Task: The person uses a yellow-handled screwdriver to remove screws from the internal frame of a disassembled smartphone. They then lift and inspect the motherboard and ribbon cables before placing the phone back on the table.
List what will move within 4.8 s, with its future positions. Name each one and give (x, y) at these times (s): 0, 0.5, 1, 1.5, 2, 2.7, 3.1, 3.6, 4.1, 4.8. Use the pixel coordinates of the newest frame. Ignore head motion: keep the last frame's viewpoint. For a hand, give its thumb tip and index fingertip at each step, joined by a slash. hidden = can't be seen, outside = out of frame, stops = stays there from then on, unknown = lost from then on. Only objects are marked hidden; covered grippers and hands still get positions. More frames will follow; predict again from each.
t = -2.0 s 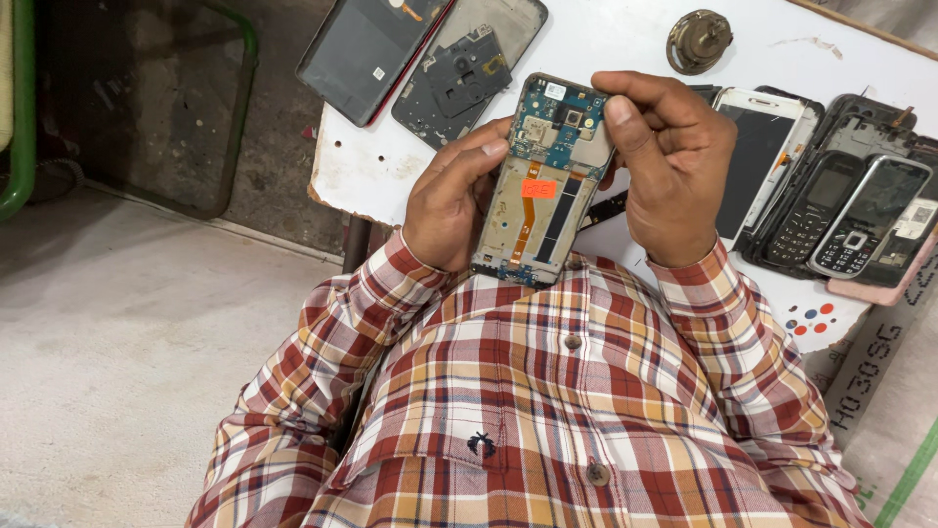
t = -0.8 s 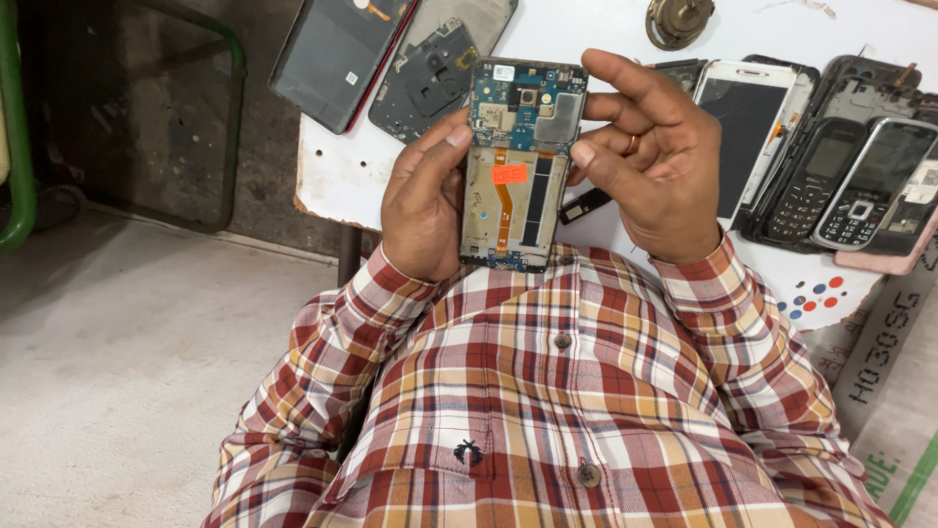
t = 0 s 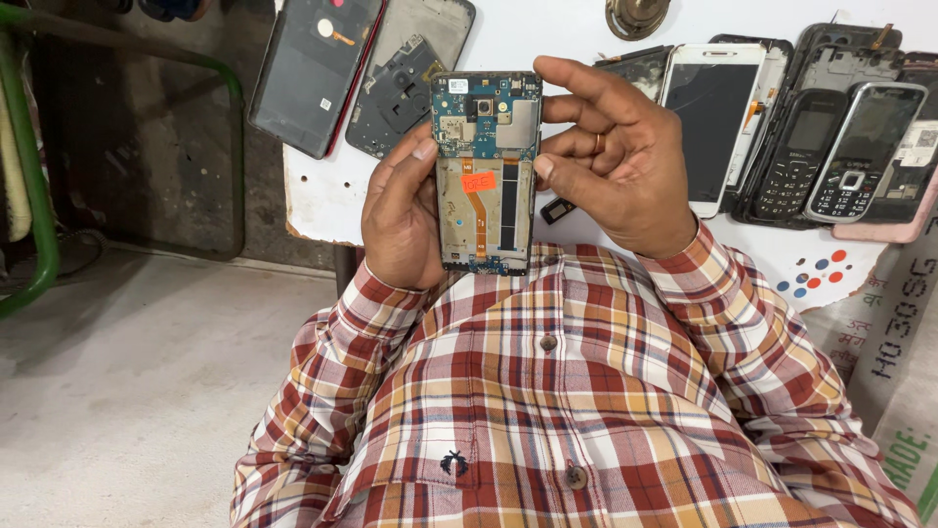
opened smartphone with exposed circuit board: (487, 172) (488, 173) (490, 171) (515, 349) (536, 374) (520, 288) (512, 210) (518, 208) (532, 189) (493, 199)
left hand: (422, 142)/(461, 110) (425, 143)/(461, 110) (429, 143)/(459, 111) (474, 323)/(497, 303) (497, 353)/(533, 335) (480, 261)/(546, 269) (476, 176)/(551, 186) (492, 200)/(547, 158) (502, 200)/(551, 156) (435, 145)/(499, 160)
right hand: (543, 158)/(545, 63) (545, 159)/(547, 65) (548, 161)/(550, 67) (544, 335)/(536, 279) (564, 345)/(560, 304) (530, 278)/(543, 224) (513, 211)/(532, 134) (526, 223)/(553, 157) (523, 206)/(567, 150) (495, 181)/(510, 99)

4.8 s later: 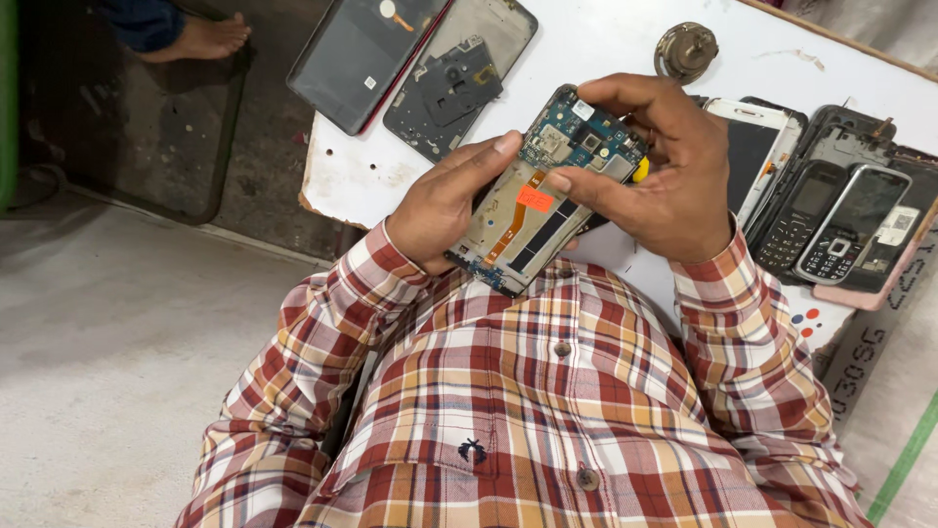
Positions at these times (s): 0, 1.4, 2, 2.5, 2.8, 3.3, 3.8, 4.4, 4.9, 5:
opened smartphone with exposed circuit board: (547, 194) (560, 191) (552, 189) (554, 190) (566, 170) (572, 160) (571, 161) (564, 160) (553, 163) (553, 162)
left hand: (504, 132)/(553, 161) (514, 172)/(560, 141) (504, 148)/(551, 133) (504, 142)/(554, 133) (523, 158)/(561, 121) (531, 170)/(555, 124) (535, 175)/(553, 123) (521, 160)/(551, 112) (532, 147)/(530, 86) (530, 148)/(524, 81)
right hand: (557, 176)/(588, 103) (601, 138)/(599, 95) (599, 120)/(585, 93) (605, 116)/(586, 97) (599, 125)/(605, 85) (571, 167)/(581, 148) (584, 168)/(589, 153) (562, 174)/(571, 156) (598, 158)/(593, 144) (623, 147)/(626, 128)

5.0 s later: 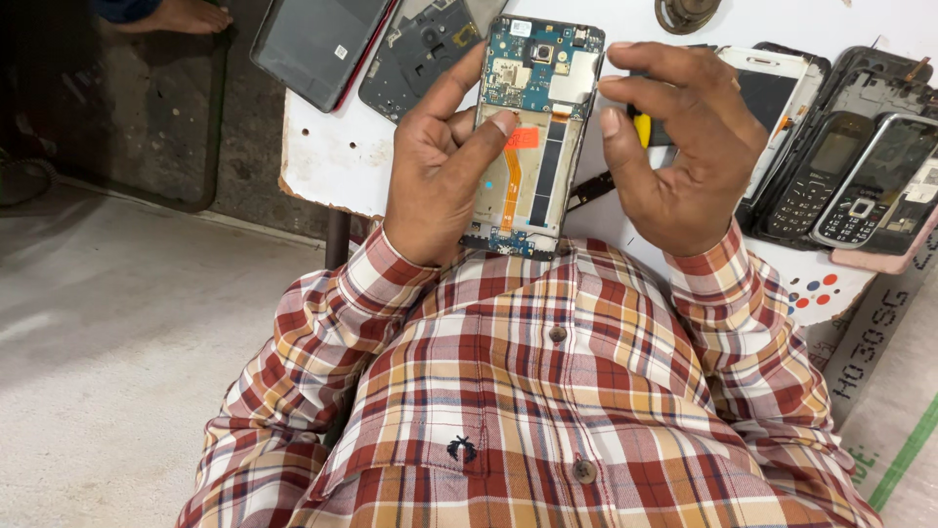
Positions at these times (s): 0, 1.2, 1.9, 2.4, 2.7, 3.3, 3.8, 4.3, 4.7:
opened smartphone with exposed circuit board: (533, 136) (535, 146) (540, 148) (543, 151) (548, 149) (551, 164) (554, 165) (556, 164) (561, 162)
left hand: (507, 123)/(496, 46) (513, 138)/(489, 60) (546, 158)/(507, 67) (547, 155)/(514, 53) (551, 165)/(515, 45) (548, 177)/(523, 73) (550, 180)/(528, 75) (546, 180)/(524, 75) (550, 188)/(531, 72)
right hand: (609, 114)/(611, 93) (566, 149)/(583, 141) (573, 172)/(575, 159) (597, 143)/(602, 132) (593, 134)/(599, 103) (574, 164)/(574, 135) (581, 164)/(611, 146) (585, 157)/(594, 129) (573, 148)/(613, 108)

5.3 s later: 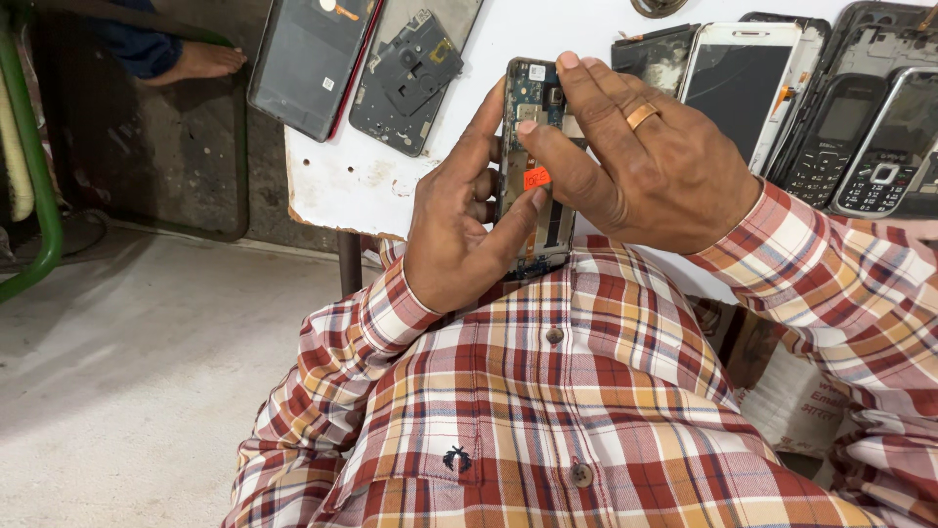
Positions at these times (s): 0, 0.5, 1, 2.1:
left hand: (532, 195)/(498, 81) (529, 205)/(508, 100) (517, 201)/(496, 95) (513, 172)/(497, 83)
right hand: (550, 160)/(535, 118) (541, 159)/(592, 122) (540, 155)/(616, 148) (574, 143)/(601, 51)

